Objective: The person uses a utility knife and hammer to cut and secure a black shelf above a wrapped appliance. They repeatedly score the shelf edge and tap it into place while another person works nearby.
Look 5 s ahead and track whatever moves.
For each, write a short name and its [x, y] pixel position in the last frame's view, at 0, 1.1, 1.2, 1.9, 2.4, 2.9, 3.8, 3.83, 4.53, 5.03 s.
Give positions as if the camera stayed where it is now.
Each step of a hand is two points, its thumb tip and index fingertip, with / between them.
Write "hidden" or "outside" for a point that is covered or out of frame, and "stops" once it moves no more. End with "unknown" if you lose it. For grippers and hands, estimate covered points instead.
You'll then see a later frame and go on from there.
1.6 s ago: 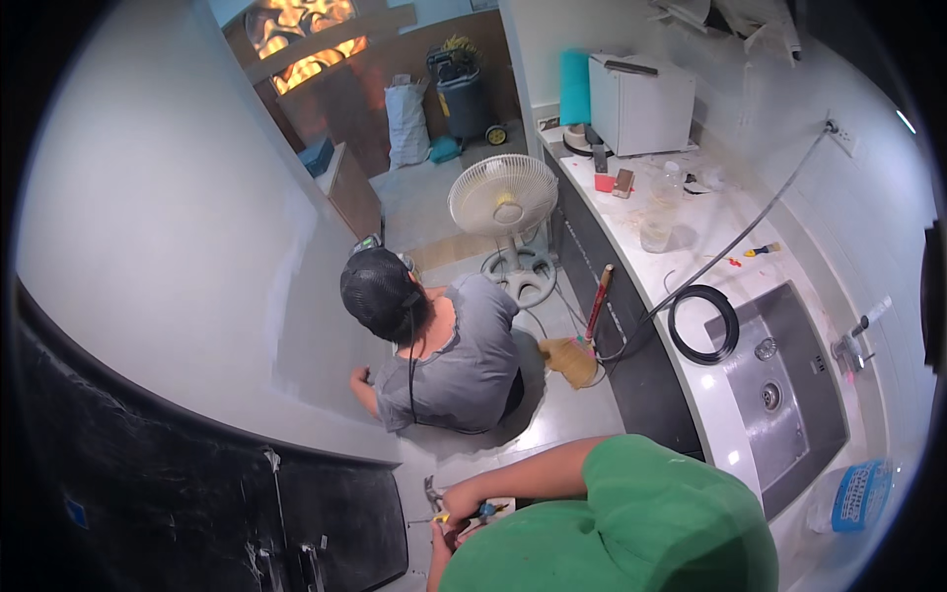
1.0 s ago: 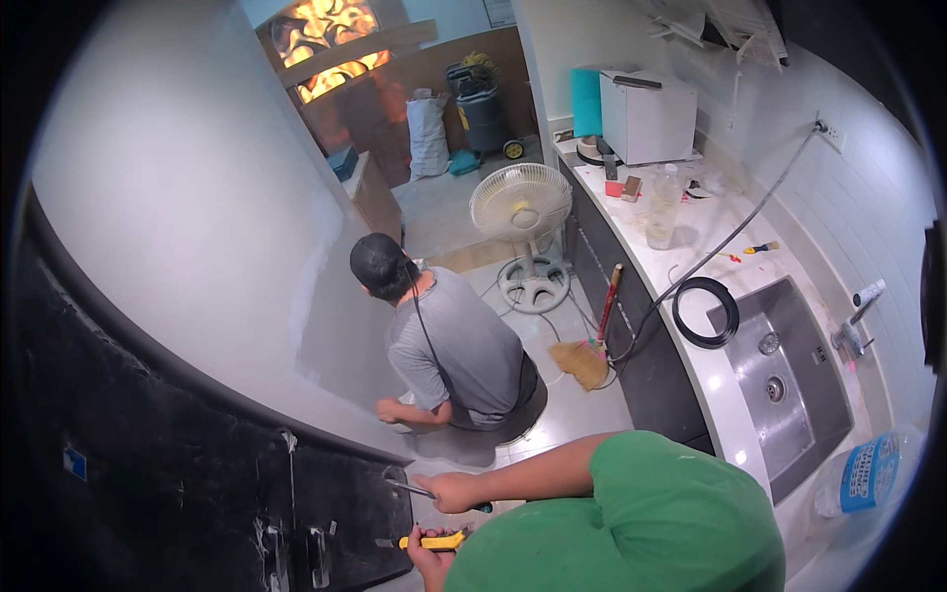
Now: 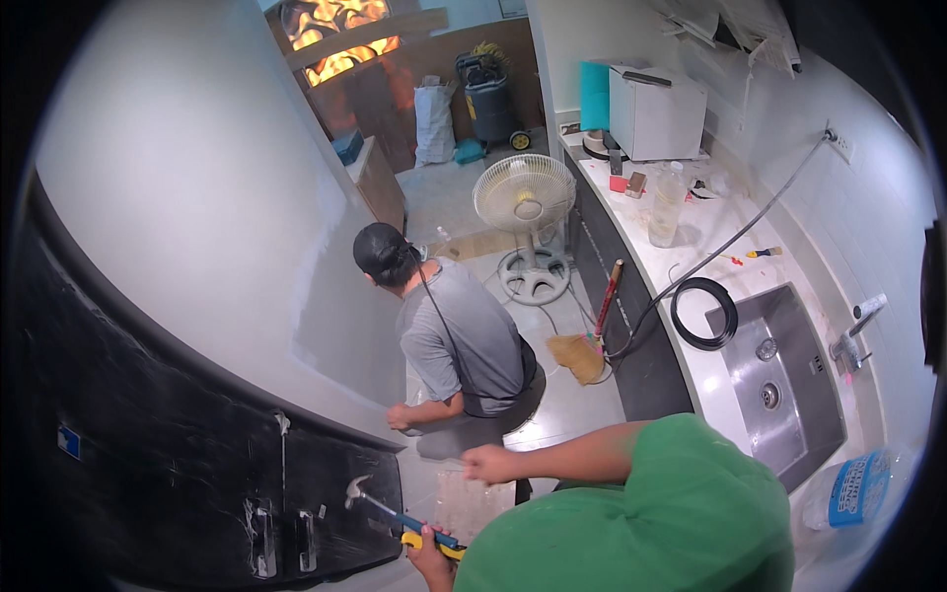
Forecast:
claw hammer with blue grip: [397, 517] hidden hidden [514, 524] [540, 531] [511, 533] [401, 480] [401, 475] [441, 445] [506, 397]
yellow utility knife: [429, 545] hidden hidden [503, 542] [560, 543] [545, 547] [441, 522] [438, 526] [371, 578] [371, 575]
flat black strip with white lettering: [616, 161] [611, 128] [613, 128] [601, 155] [575, 176] [480, 258] [320, 556] [320, 553] [348, 504] [424, 440]
left hand: [423, 525]/[422, 524] [469, 414]/[474, 419] [470, 413]/[475, 418] [505, 514]/[514, 516] [549, 529]/[554, 531] [534, 529]/[536, 532] [433, 505]/[441, 500] [425, 512]/[432, 506] [349, 563]/[360, 557] [353, 560]/[359, 557]
right hand: [461, 476]/[471, 471] [614, 167]/[620, 165] [616, 166]/[624, 165] [614, 173]/[619, 176] [599, 119]/[603, 128] [515, 260]/[508, 256] [390, 485]/[391, 483] [389, 481]/[390, 479] [431, 447]/[430, 446] [492, 407]/[493, 397]

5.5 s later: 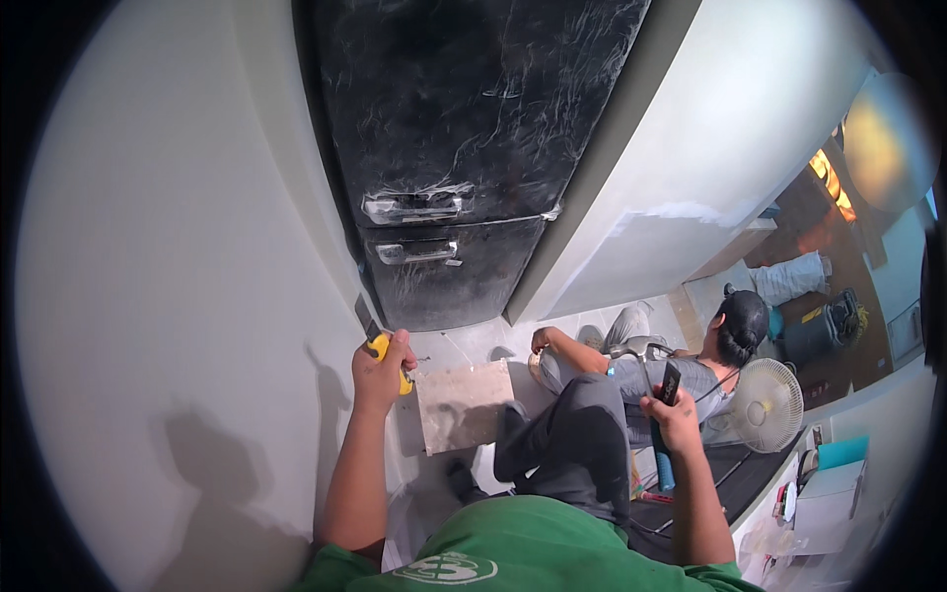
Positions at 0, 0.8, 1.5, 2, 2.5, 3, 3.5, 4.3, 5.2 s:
claw hammer with blue grip: [654, 411] [569, 255] hidden hidden hidden hidden hidden hidden hidden
yellow utility knife: [386, 354] [254, 339] [266, 149] hidden hidden hidden hidden hidden hidden
left hand: [404, 333]/[407, 348] [278, 298]/[269, 311] [294, 105]/[289, 133] unknown
right hand: [643, 400]/[653, 397] [564, 265]/[562, 262] [607, 330]/[603, 329] [611, 217]/[605, 226] [601, 152]/[593, 164] [593, 155]/[586, 169] [608, 190]/[601, 204] [629, 230]/[621, 241] [624, 228]/[618, 240]

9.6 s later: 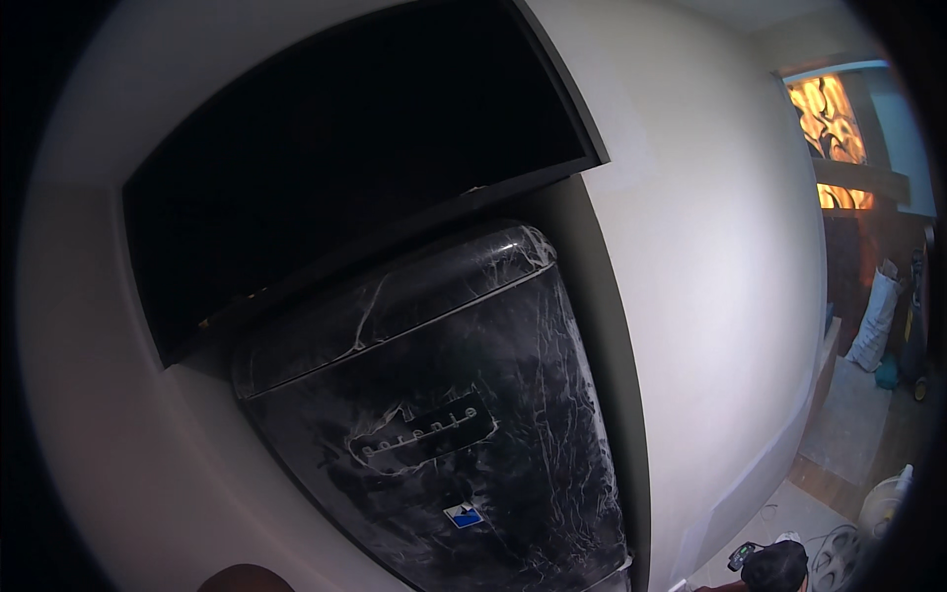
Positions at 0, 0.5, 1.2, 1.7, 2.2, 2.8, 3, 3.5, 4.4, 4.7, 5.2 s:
claw hammer with blue grip: hidden hidden hidden [678, 557] [590, 493] [571, 499] [563, 506] [550, 494] [337, 531] [335, 527] [328, 523]
flat black strip with white lettering: hidden hidden hidden [693, 544] [620, 485] [602, 497] [593, 502] [568, 509] [323, 196] [343, 189] [395, 200]
right hand: outside outside outside [675, 556]/[666, 562] [596, 485]/[577, 502] [576, 491]/[560, 503] [570, 497]/[555, 505] [533, 504]/[537, 504] [309, 214]/[358, 204] [338, 191]/[373, 192] [393, 203]/[419, 203]

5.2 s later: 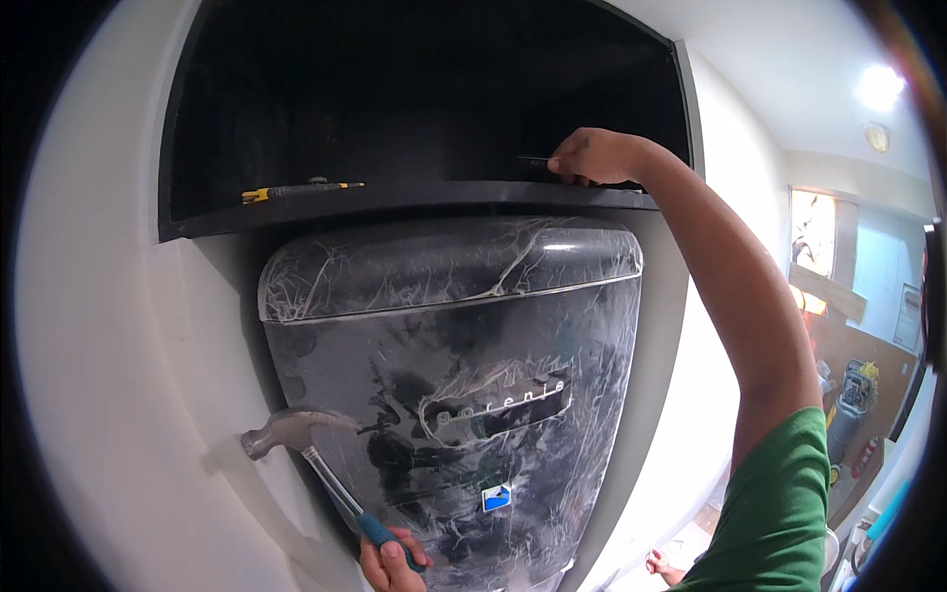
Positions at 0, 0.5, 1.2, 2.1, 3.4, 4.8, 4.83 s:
claw hammer with blue grip: [354, 508] [348, 504] [370, 485] [737, 274] [748, 312] [739, 245] [739, 244]
yellow utility knife: [293, 189] [293, 189] [293, 189] [293, 189] [254, 139] [709, 222] [712, 222]
left hand: [390, 540]/[404, 529] [383, 538]/[399, 526] [401, 530]/[414, 520] [363, 97]/[341, 110] [224, 96]/[208, 121] [696, 267]/[679, 249] [701, 265]/[683, 249]
right hand: [547, 162]/[556, 174] [540, 172]/[538, 181] [548, 120]/[565, 137] [750, 254]/[719, 255] [754, 294]/[735, 303] [723, 227]/[701, 240] [725, 226]/[703, 240]

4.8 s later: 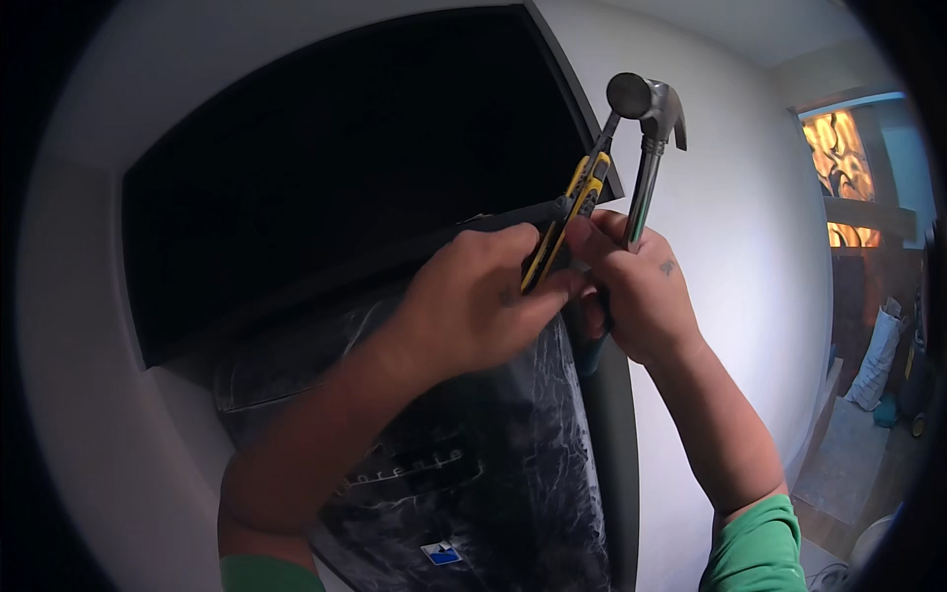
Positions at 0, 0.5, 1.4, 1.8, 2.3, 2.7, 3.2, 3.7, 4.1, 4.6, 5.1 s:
claw hammer with blue grip: [633, 231] [694, 496] hidden hidden hidden hidden hidden hidden hidden hidden hidden
yellow utility knife: [567, 218] [479, 49] [484, 47] [481, 53] [496, 39] stops
left hand: [569, 289]/[541, 272] [485, 61]/[474, 98] [484, 44]/[479, 76] [483, 45]/[480, 78] [494, 39]/[484, 70] [493, 37]/[482, 69] [494, 37]/[482, 68] [495, 36]/[482, 69] [497, 31]/[484, 65] [492, 30]/[483, 64] [492, 37]/[485, 68]
right hand: [582, 217]/[570, 248] [669, 502]/[656, 519] outside outside outside outside outside outside stops

